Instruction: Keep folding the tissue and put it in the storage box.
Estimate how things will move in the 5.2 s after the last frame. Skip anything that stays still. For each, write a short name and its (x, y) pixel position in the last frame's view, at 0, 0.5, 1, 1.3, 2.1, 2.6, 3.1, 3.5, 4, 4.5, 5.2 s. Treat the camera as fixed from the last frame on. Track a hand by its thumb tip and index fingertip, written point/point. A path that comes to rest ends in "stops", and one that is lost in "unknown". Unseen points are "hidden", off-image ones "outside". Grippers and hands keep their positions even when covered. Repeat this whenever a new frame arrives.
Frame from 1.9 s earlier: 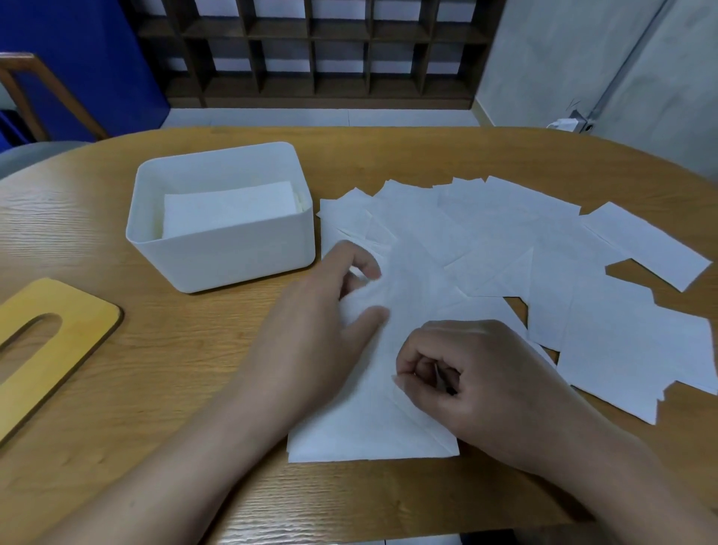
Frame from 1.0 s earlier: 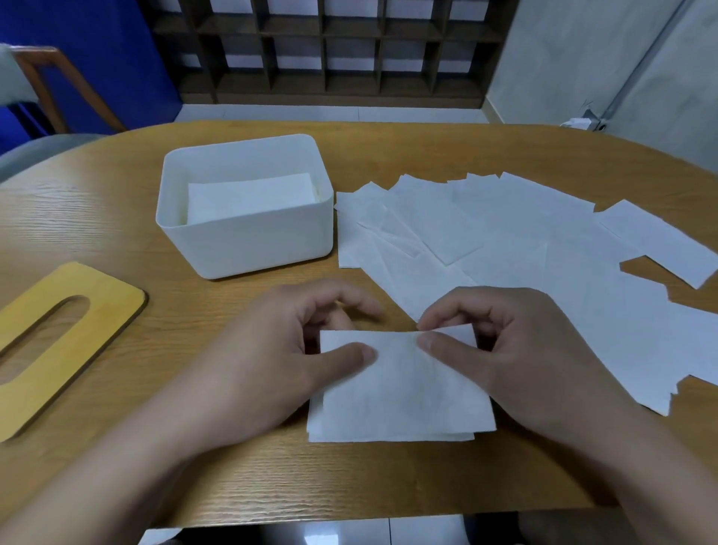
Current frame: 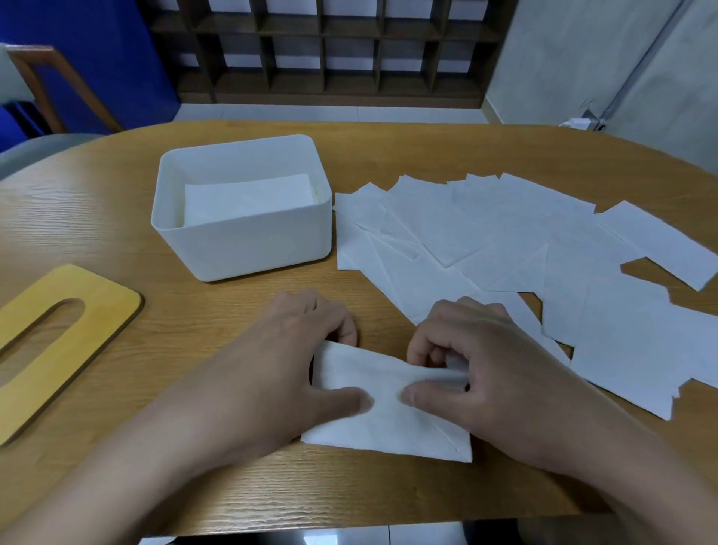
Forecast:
white folded tissue: (389, 401) (380, 292) (378, 298) (376, 295) (342, 241) (242, 186) (249, 199) stops
left hand: (379, 399)/(352, 356) (354, 293)/(345, 274) (343, 299)/(325, 227) (337, 297)/(330, 238) (284, 243)/(255, 201) (169, 166)/(186, 169) (191, 170)/(206, 183) (319, 217)/(329, 190) (386, 301)/(392, 293) (389, 306)/(391, 293) (387, 303)/(390, 299)
right hand: (399, 388)/(418, 375) (415, 303)/(419, 271) (409, 304)/(421, 251) (410, 303)/(413, 265) (414, 232)/(422, 230) (283, 160)/(281, 170) (276, 185)/(290, 178) (338, 207)/(340, 196) (409, 297)/(421, 287) (436, 282)/(433, 296) (420, 295)/(419, 302)

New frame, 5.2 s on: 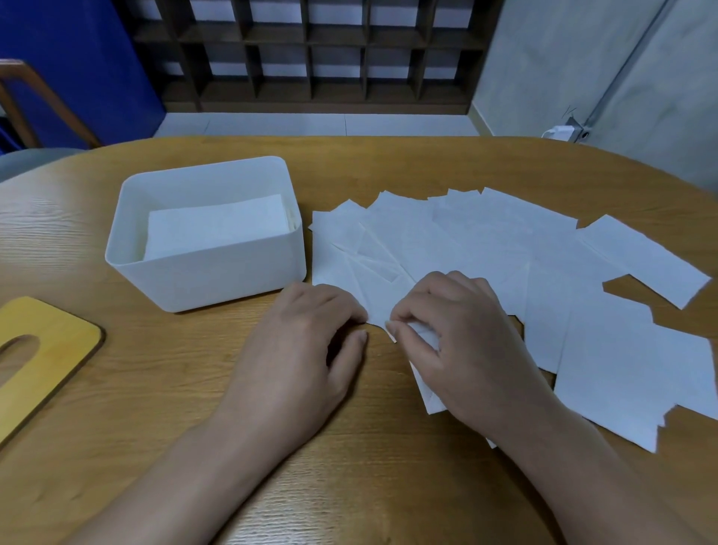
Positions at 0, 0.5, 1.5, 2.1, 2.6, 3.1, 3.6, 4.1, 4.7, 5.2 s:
white folded tissue: (387, 299) (386, 301) (350, 429) (348, 474) stops
white folded tissue: hidden hidden (380, 307) (386, 294) (382, 310) (356, 374) (357, 413) stops
white folded tissue: hidden hidden hidden hidden hidden (357, 253) (357, 253) (361, 252) (349, 291) (351, 312)
left hand: (362, 333)/(365, 329) (360, 331)/(354, 289) (338, 397)/(318, 389) (337, 340)/(348, 300) (331, 295)/(335, 294) (333, 338)/(334, 330) (337, 390)/(321, 364) (343, 345)/(344, 336) (321, 335)/(331, 311) (311, 296)/(322, 306)
right hand: (397, 323)/(396, 330) (408, 308)/(406, 322) (378, 397)/(392, 382) (403, 317)/(393, 327) (408, 310)/(410, 272) (395, 337)/(384, 311) (384, 382)/(390, 354) (367, 312)/(363, 277) (368, 313)/(360, 324) (441, 268)/(409, 274)

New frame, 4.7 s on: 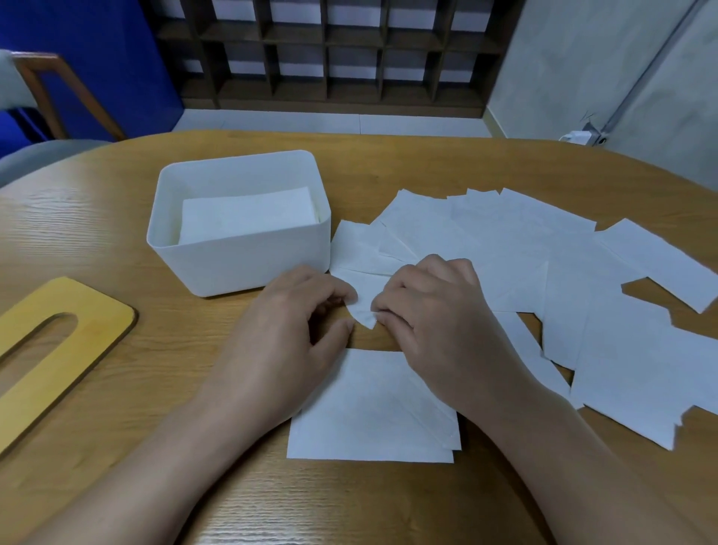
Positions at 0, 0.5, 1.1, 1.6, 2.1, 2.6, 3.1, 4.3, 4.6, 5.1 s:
white folded tissue: (376, 281) (384, 297) (373, 399) (372, 405) (375, 361) (366, 302) (362, 312) (370, 310) (330, 247) (230, 195)
left hand: (345, 323)/(355, 300) (341, 283)/(351, 293) (360, 365)/(343, 356) (378, 427)/(350, 345) (358, 342)/(345, 327) (342, 301)/(325, 285) (341, 318)/(308, 248) (320, 301)/(292, 248) (271, 252)/(246, 235) (170, 189)/(183, 192)
right hand: (390, 304)/(382, 315) (470, 258)/(437, 265) (407, 358)/(409, 342) (408, 348)/(404, 342) (436, 284)/(414, 266) (410, 308)/(399, 284) (382, 324)/(402, 266) (408, 299)/(420, 267) (397, 263)/(425, 237) (288, 175)/(283, 174)

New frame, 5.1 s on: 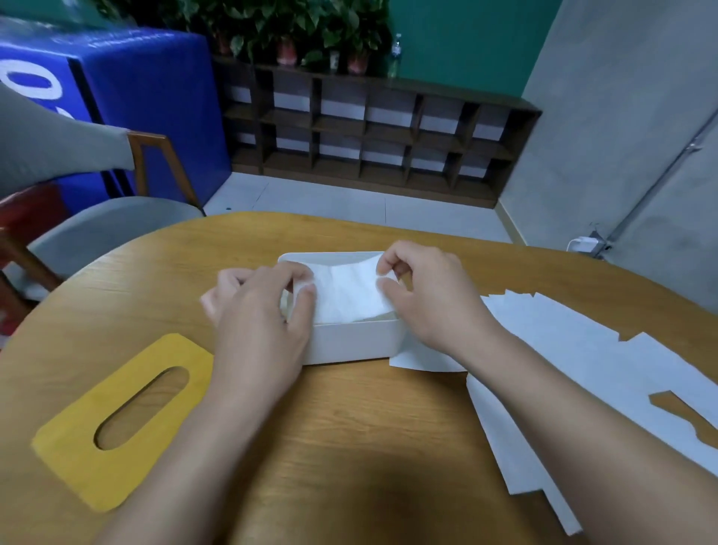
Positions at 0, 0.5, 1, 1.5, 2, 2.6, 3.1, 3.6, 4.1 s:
white folded tissue: hidden hidden (522, 434) (530, 431) (518, 444) (469, 446) (453, 461) stops
white folded tissue: (426, 357) (426, 357) (426, 357) (426, 357) (426, 357) (426, 357) (426, 357) (446, 352) (463, 397)
left hand: (302, 283)/(311, 285) (311, 285)/(318, 288) (445, 371)/(456, 352) (462, 413)/(467, 398) (461, 417)/(479, 411) (442, 415)/(436, 419) (442, 436)/(450, 406) (434, 415)/(444, 398) (429, 383)/(442, 381)
right hand: (385, 278)/(382, 277) (388, 272)/(384, 270) (464, 357)/(462, 354) (492, 427)/(498, 425) (494, 436)/(502, 445) (492, 427)/(491, 411) (482, 406)/(473, 389) (483, 403)/(473, 380) (509, 390)/(507, 389)

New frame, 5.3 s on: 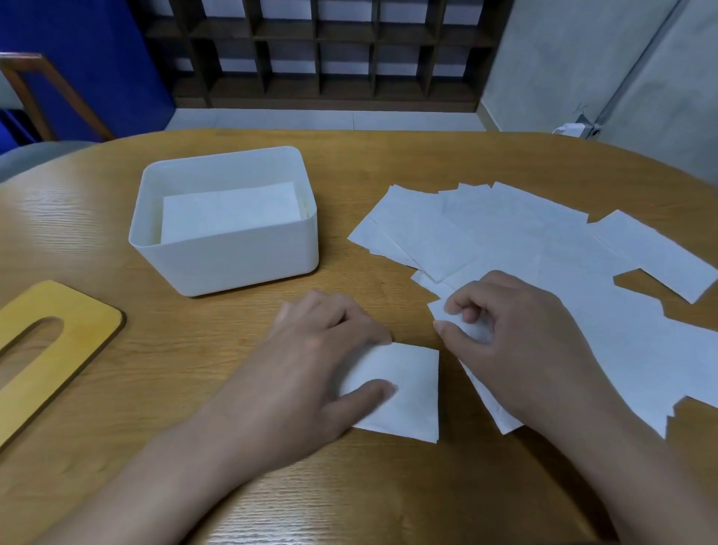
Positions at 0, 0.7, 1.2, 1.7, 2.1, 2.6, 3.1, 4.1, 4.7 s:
white folded tissue: (376, 389) (378, 408) (378, 408) hidden hidden hidden hidden hidden hidden
white folded tissue: (488, 362) (426, 342) (379, 361) (377, 405) (380, 406) (383, 321) (375, 305) (374, 308) (368, 306)
left hand: (398, 386)/(398, 343) (361, 316)/(366, 319) (325, 303)/(309, 336) (350, 365)/(335, 330) (378, 402)/(342, 362) (360, 326)/(352, 294) (359, 308)/(341, 278) (355, 315)/(335, 290) (326, 310)/(312, 267)
right hand: (441, 327)/(450, 321) (391, 348)/(393, 309) (438, 324)/(431, 314) (418, 372)/(420, 345) (394, 390)/(394, 353) (406, 309)/(415, 297) (399, 310)/(408, 273) (401, 312)/(407, 295) (406, 302)/(406, 286)

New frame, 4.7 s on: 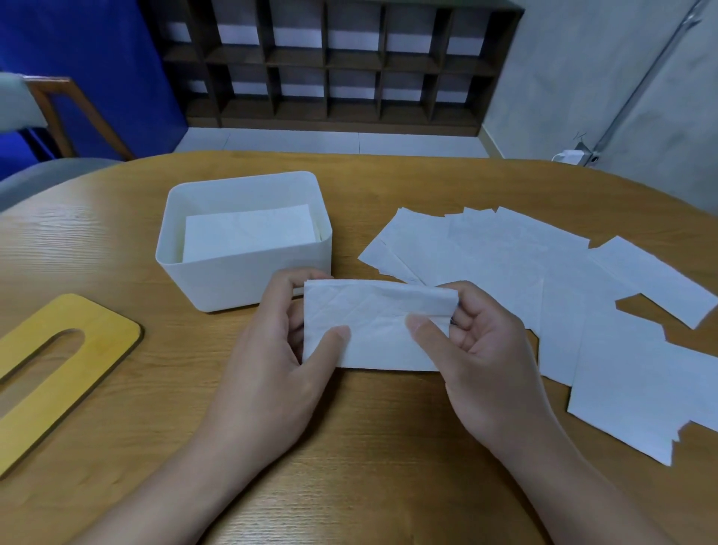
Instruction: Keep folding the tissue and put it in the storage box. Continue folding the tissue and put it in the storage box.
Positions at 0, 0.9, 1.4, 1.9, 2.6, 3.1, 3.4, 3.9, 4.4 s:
white folded tissue: (379, 325) (259, 183) (236, 227) (260, 229) stops
white folded tissue: hidden hidden hidden hidden (606, 355) (480, 314) (479, 312) (474, 320) (476, 359)
loose pile of white tissues: (540, 289) (540, 289) (540, 289) (540, 289) (540, 289) (446, 245) stops
left hand: (339, 329)/(328, 287) (192, 204)/(185, 191) (177, 216)/(186, 219) (233, 218)/(243, 214) (439, 345)/(446, 315) (412, 332)/(421, 309) (409, 334)/(415, 308) (425, 333)/(430, 324) (498, 369)/(462, 311)
right hand: (416, 322)/(416, 306) (321, 185)/(320, 167) (279, 211)/(283, 222) (296, 191)/(293, 188) (520, 336)/(548, 296) (418, 307)/(448, 258) (464, 337)/(486, 273) (474, 325)/(478, 284) (473, 337)/(478, 282)

